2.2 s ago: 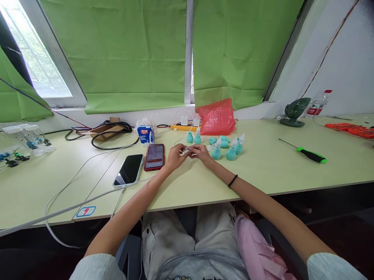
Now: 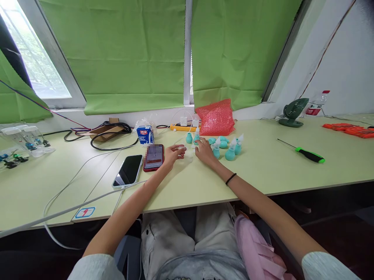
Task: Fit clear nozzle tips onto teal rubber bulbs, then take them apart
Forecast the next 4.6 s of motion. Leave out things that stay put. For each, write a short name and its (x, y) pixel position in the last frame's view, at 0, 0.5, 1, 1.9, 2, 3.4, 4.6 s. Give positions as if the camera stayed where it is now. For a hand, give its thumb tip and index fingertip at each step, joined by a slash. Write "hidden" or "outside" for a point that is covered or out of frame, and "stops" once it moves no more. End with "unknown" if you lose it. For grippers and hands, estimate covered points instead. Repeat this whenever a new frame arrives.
teal rubber bulb: (189, 138) (189, 138) (189, 139) (194, 149) (192, 151) (195, 155) (202, 159)
clear nozzle base: (182, 150) (179, 148) (180, 147) (181, 147) (181, 148) (188, 153) (192, 153)
left hand: (187, 149)/(186, 147) (183, 145)/(181, 147) (183, 144)/(181, 146) (182, 144)/(182, 147) (183, 144)/(182, 147) (191, 153)/(190, 154) (194, 155)/(193, 156)
right hand: (197, 148)/(195, 142) (187, 142)/(185, 133) (191, 140)/(188, 135) (192, 147)/(193, 144) (189, 152)/(191, 144) (191, 159)/(191, 157) (193, 158)/(194, 160)

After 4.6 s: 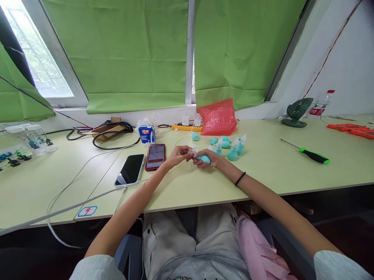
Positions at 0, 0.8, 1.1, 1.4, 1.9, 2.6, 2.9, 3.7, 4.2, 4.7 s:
teal rubber bulb: (204, 159) (196, 154) (196, 155) (196, 157) (200, 160) (199, 159) (198, 159) (212, 154) (209, 174) (205, 171)
clear nozzle base: (193, 153) (190, 151) (190, 152) (190, 153) (191, 153) (189, 154) (189, 153) (208, 147) (210, 180) (204, 175)
left hand: (195, 155)/(195, 156) (191, 146)/(185, 157) (192, 147)/(186, 157) (193, 148)/(186, 157) (193, 148)/(187, 157) (191, 147)/(188, 156) (190, 146)/(187, 156) (184, 145)/(186, 151) (185, 157)/(191, 151) (199, 150)/(200, 147)
right hand: (195, 158)/(196, 160) (188, 156)/(192, 157) (188, 157)/(191, 159) (188, 158)/(192, 159) (188, 155)/(192, 159) (190, 152)/(190, 158) (190, 150)/(190, 158) (212, 151)/(207, 156) (222, 188)/(205, 190) (215, 185)/(201, 184)

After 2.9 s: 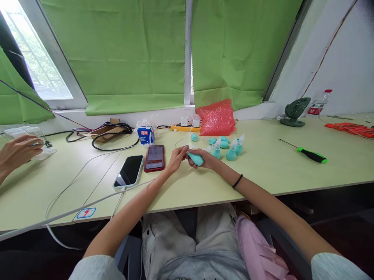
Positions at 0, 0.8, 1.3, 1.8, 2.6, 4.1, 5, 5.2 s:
teal rubber bulb: (197, 159) (210, 155) (207, 175) (203, 172) (198, 158) stops
clear nozzle base: (188, 153) (206, 148) (208, 180) (202, 176) (192, 153) stops
left hand: (188, 147)/(186, 156) (182, 146)/(184, 152) (184, 157)/(190, 152) (197, 150)/(199, 147) (186, 146)/(186, 147) (184, 148)/(185, 153) (186, 147)/(187, 154) (186, 147)/(190, 150)
right hand: (188, 150)/(188, 158) (210, 151)/(205, 157) (220, 188)/(203, 190) (213, 185)/(199, 185) (190, 160)/(193, 161) (188, 157)/(190, 156) (191, 155)/(191, 156) (191, 155)/(191, 156)

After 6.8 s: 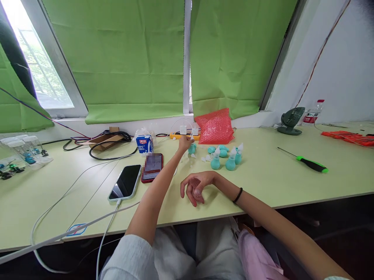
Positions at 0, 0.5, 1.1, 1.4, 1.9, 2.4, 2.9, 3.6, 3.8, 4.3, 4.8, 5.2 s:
clear nozzle tip: hidden hidden hidden hidden hidden (195, 157) (191, 167) stops
left hand: (195, 140)/(193, 142) (194, 140)/(193, 139) (205, 149)/(210, 140) (207, 152)/(211, 146) (201, 152)/(205, 150) (197, 158)/(201, 153) (191, 172)/(190, 163) (190, 173)/(191, 162) (190, 172)/(191, 161) (191, 172)/(192, 163) (191, 172)/(191, 166) (191, 171)/(191, 166)
right hand: (197, 195)/(184, 198) (196, 192)/(185, 197) (199, 197)/(193, 201) (201, 200)/(194, 202) (199, 187)/(199, 183) (195, 171)/(195, 168) (194, 166)/(193, 166) (191, 167)/(188, 166) stops

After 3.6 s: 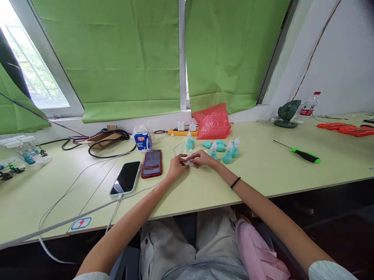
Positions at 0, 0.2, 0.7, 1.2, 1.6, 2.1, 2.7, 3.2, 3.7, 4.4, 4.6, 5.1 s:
left hand: (188, 167)/(189, 157) (188, 167)/(189, 156) (188, 167)/(189, 157) (189, 166)/(188, 161) (188, 166)/(188, 161) (188, 166)/(188, 162) (188, 166)/(189, 162) (188, 165)/(188, 164) (188, 165)/(189, 166) (187, 166)/(189, 164) stops

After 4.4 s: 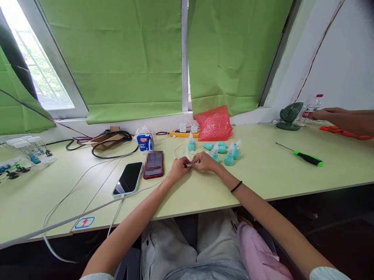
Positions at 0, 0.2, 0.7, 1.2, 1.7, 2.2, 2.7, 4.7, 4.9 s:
teal rubber bulb: (222, 149) (222, 149) (222, 149) (222, 149) (222, 149) (222, 149) (222, 149) (220, 149) (213, 135)
clear nozzle tip: (190, 164) (190, 164) (190, 164) (190, 165) (191, 166) (185, 161) (180, 156) (184, 158) (184, 157)
left hand: (189, 167)/(191, 165) (189, 167)/(190, 165) (188, 167)/(191, 164) (189, 169)/(193, 166) (191, 169)/(191, 167) (186, 162)/(185, 159) (181, 156)/(180, 152) (188, 159)/(186, 158) (187, 158)/(186, 157)
right hand: (192, 166)/(190, 166) (192, 165)/(190, 164) (192, 165)/(191, 166) (193, 166)/(192, 165) (198, 155)/(193, 149) (191, 160)/(187, 151) (190, 154)/(190, 144) (214, 144)/(215, 145) (215, 138)/(214, 136)

